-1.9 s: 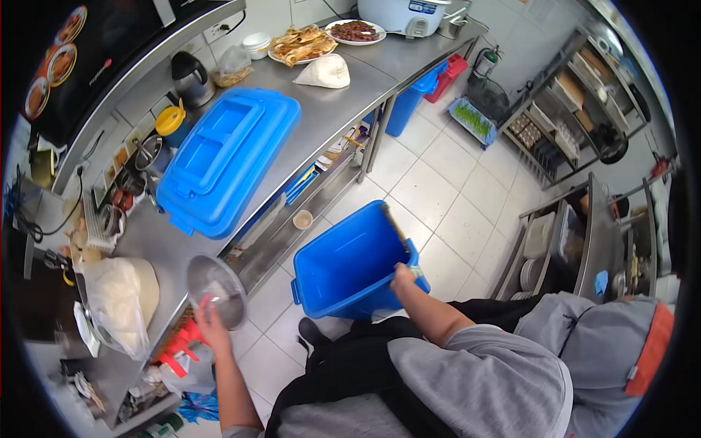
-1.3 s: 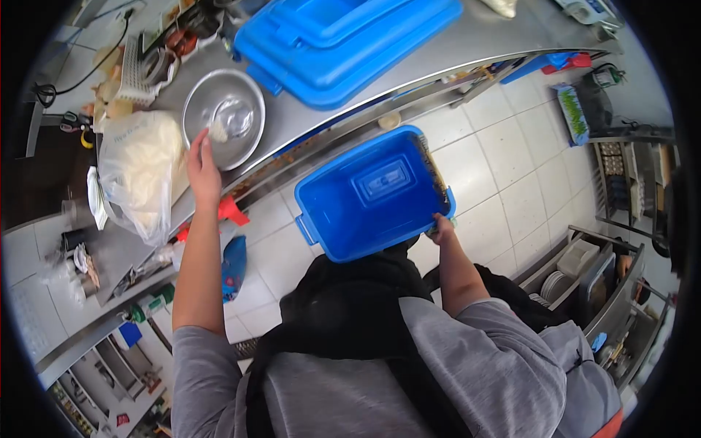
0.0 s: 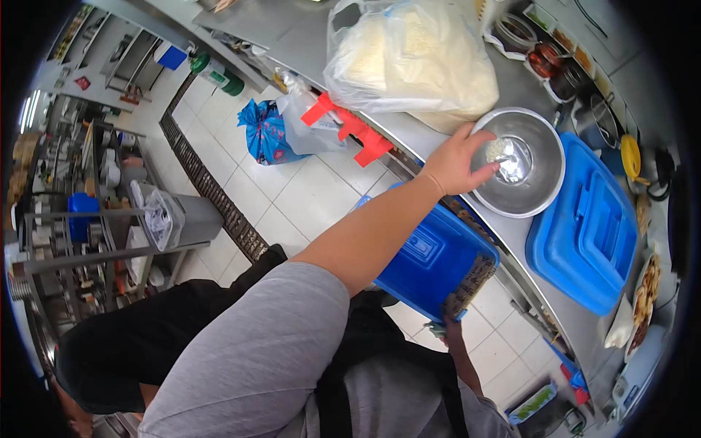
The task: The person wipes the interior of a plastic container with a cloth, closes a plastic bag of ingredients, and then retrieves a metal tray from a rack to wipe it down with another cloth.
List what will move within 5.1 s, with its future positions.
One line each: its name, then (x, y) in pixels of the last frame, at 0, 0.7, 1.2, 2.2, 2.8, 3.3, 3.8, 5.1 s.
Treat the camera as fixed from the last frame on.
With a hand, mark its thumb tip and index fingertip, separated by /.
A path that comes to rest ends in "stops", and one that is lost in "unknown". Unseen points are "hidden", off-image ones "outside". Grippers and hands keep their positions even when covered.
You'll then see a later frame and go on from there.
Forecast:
blue plastic container: (436, 258) (382, 223) (377, 227) (402, 270) (408, 275) (457, 306) (488, 322) (519, 358)
steel mixing bowl: (514, 162) (510, 159) (521, 162) (525, 157) (525, 157) (526, 156) (521, 150) (544, 245)
green cloth: (437, 328) (402, 309) (413, 294) (448, 355) hidden hidden (459, 339) (514, 415)
left hand: (493, 167)/(491, 137) (489, 169)/(489, 136) (487, 162)/(498, 134) (502, 166)/(499, 135) (503, 167)/(498, 136) (502, 166)/(497, 135) (498, 162)/(493, 134) (531, 267)/(523, 247)
right hand: (443, 313)/(444, 307) (407, 295)/(410, 294) (401, 291)/(405, 292) (436, 352)/(434, 353) (416, 331)/(408, 330) (430, 341)/(420, 345) (460, 348)/(455, 341) (509, 409)/(509, 417)

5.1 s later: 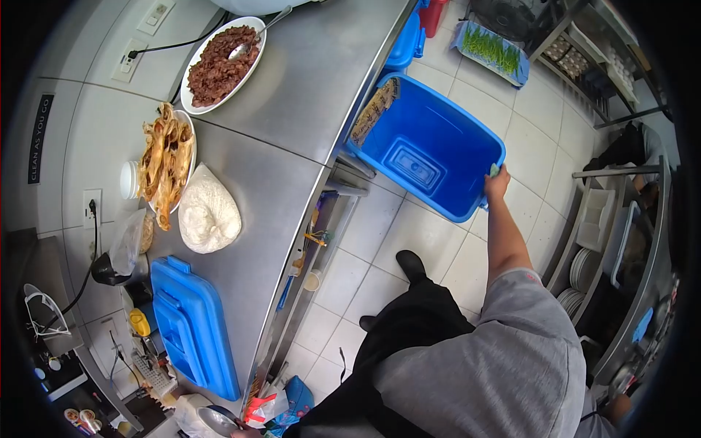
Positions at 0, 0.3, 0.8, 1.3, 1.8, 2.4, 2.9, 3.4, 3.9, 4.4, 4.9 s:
blue plastic container: (429, 146) (421, 136) (415, 147) (407, 184) stops
steel mixing bowl: (220, 420) (236, 430) outside outside outside outside outside outside outside outside (212, 432)
green cloth: (494, 171) (484, 156) (467, 178) (328, 345) (248, 419) (213, 412) stops
left hand: (232, 420)/(230, 420) (245, 434)/(244, 434) outside outside outside outside outside outside outside outside outside
right hand: (488, 176)/(504, 164) (481, 161)/(488, 147) (464, 191)/(468, 180) (333, 361)/(325, 357) (250, 436)/(244, 434) outside (275, 413)/(272, 410) (264, 431)/(263, 429) outside/(295, 435) outside outside

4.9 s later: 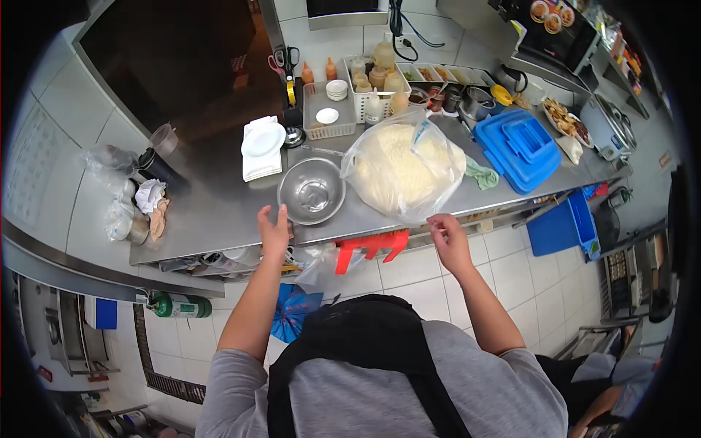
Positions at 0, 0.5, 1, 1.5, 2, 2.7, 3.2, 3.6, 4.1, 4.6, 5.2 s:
large clear bag of rice: (403, 168) (403, 168) (403, 168) (403, 168) (403, 168) (412, 163) (417, 140) (408, 153) (393, 177) (400, 185) (391, 186)
white napkin stack with small plate: (263, 147) (263, 146) (229, 149) (184, 158) stops
peach cloth: (159, 218) (159, 218) (159, 218) (159, 218) (165, 209) (264, 168) stops
left hand: (276, 206)/(270, 208) (255, 168)/(253, 178) (218, 170)/(220, 176) (172, 178)/(178, 183) (169, 208)/(164, 210) (355, 156)/(363, 152) (370, 53)/(377, 53) (392, 69)/(399, 69) (417, 99)/(416, 100) (413, 124)/(415, 104) (415, 132)/(420, 123)
right hand: (432, 231)/(429, 225) (451, 250)/(449, 245) (449, 242)/(447, 239) (465, 309)/(465, 309) (441, 287)/(444, 282) (481, 119)/(478, 121) (490, 72)/(488, 73) (466, 94)/(464, 84) (414, 106)/(408, 107) (415, 119)/(425, 110) (430, 133)/(434, 127)

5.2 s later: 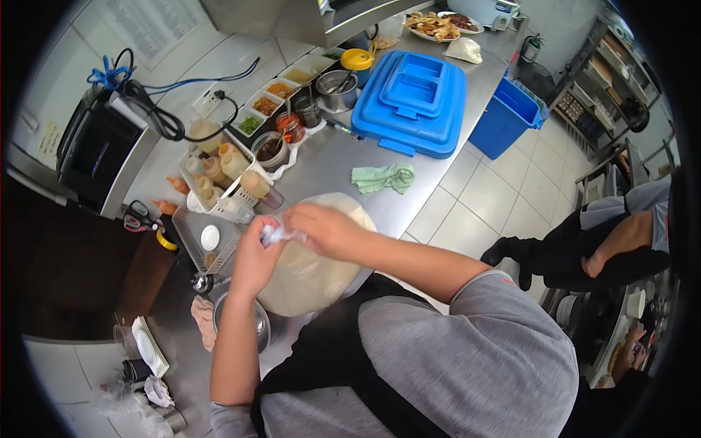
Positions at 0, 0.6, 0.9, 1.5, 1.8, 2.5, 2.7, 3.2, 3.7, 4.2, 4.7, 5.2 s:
steel mixing bowl: (250, 323) (250, 323) (250, 323) (250, 323) (240, 325) (228, 316) (232, 314) (233, 319) (233, 319) (233, 319) (233, 319) hidden
large clear bag of rice: (312, 261) (312, 252) (306, 255) (296, 253) (286, 249) stops
blue patterned sack: (307, 383) (307, 383) (307, 383) (307, 383) (307, 383) (307, 383) (307, 383) (307, 383) (307, 383) (327, 381) (358, 373) (389, 342)
left hand: (281, 241)/(279, 225) (243, 264)/(243, 263) (220, 248)/(227, 250) (218, 285)/(213, 283) (230, 342)/(222, 337) (218, 335)/(212, 322) (227, 339)/(224, 329) (268, 366)/(252, 362) (326, 387)/(318, 382) (330, 399)/(322, 395) (367, 385)/(360, 386) (403, 346)/(398, 351)
right hand: (295, 240)/(291, 233) (355, 216)/(352, 214) (352, 216)/(348, 217) (337, 219)/(332, 206) (356, 274)/(347, 256) (405, 332)/(404, 317) (432, 352)/(432, 338) (431, 314)/(430, 307) (409, 380)/(411, 376) (471, 421)/(473, 420) (505, 377)/(504, 378) (513, 393)/(512, 394)

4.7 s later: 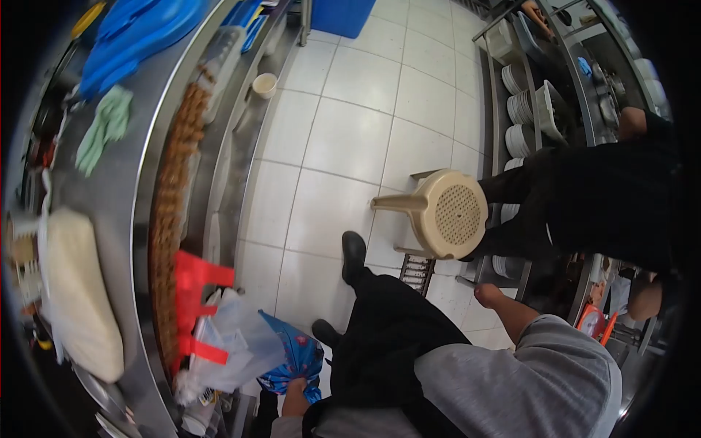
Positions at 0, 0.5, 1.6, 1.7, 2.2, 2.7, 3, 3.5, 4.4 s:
blue patterned sack: (294, 357) (307, 304) (293, 246) (288, 250) (293, 252) (307, 227) (314, 199) (325, 106) (346, 40)
left hand: (309, 369)/(305, 370) (321, 308)/(321, 314) (301, 274)/(294, 280) (294, 291)/(283, 287) (244, 19)/outside outside outside outside outside
right hand: (476, 295)/(476, 296) (496, 308)/(495, 310) (297, 256)/(289, 278) (274, 270)/(273, 281) (281, 293)/(283, 291) (311, 255)/(311, 259) (322, 199)/(322, 208) (334, 96)/(333, 103) (339, 32)/(341, 40)

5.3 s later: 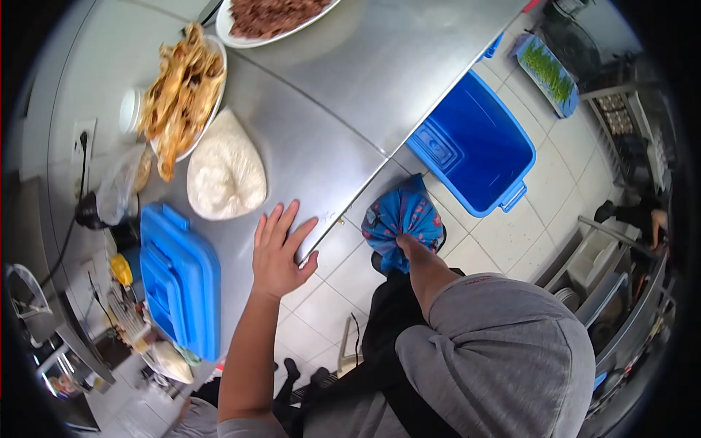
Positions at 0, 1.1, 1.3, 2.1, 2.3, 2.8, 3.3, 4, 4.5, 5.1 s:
blue patterned sack: (403, 222) (396, 202) (396, 202) hidden hidden hidden hidden hidden hidden hidden
beige plastic stool: (379, 379) (379, 379) (379, 379) (364, 376) (366, 374) hidden hidden hidden outside hidden
left hand: (310, 253)/(312, 220) (345, 332)/(332, 318) (362, 379)/(356, 364) (356, 401)/(353, 398) (366, 399)/(367, 399) (294, 424)/(293, 425) (293, 420)/(296, 418) outside outside outside
right hand: (395, 238)/(402, 233) (473, 318)/(478, 310) (485, 322)/(491, 314) (266, 364)/(270, 356) (250, 387)/(254, 382) (228, 407)/(229, 402) (201, 408)/(199, 406) (200, 403)/(198, 404) outside (239, 421)/(241, 421)

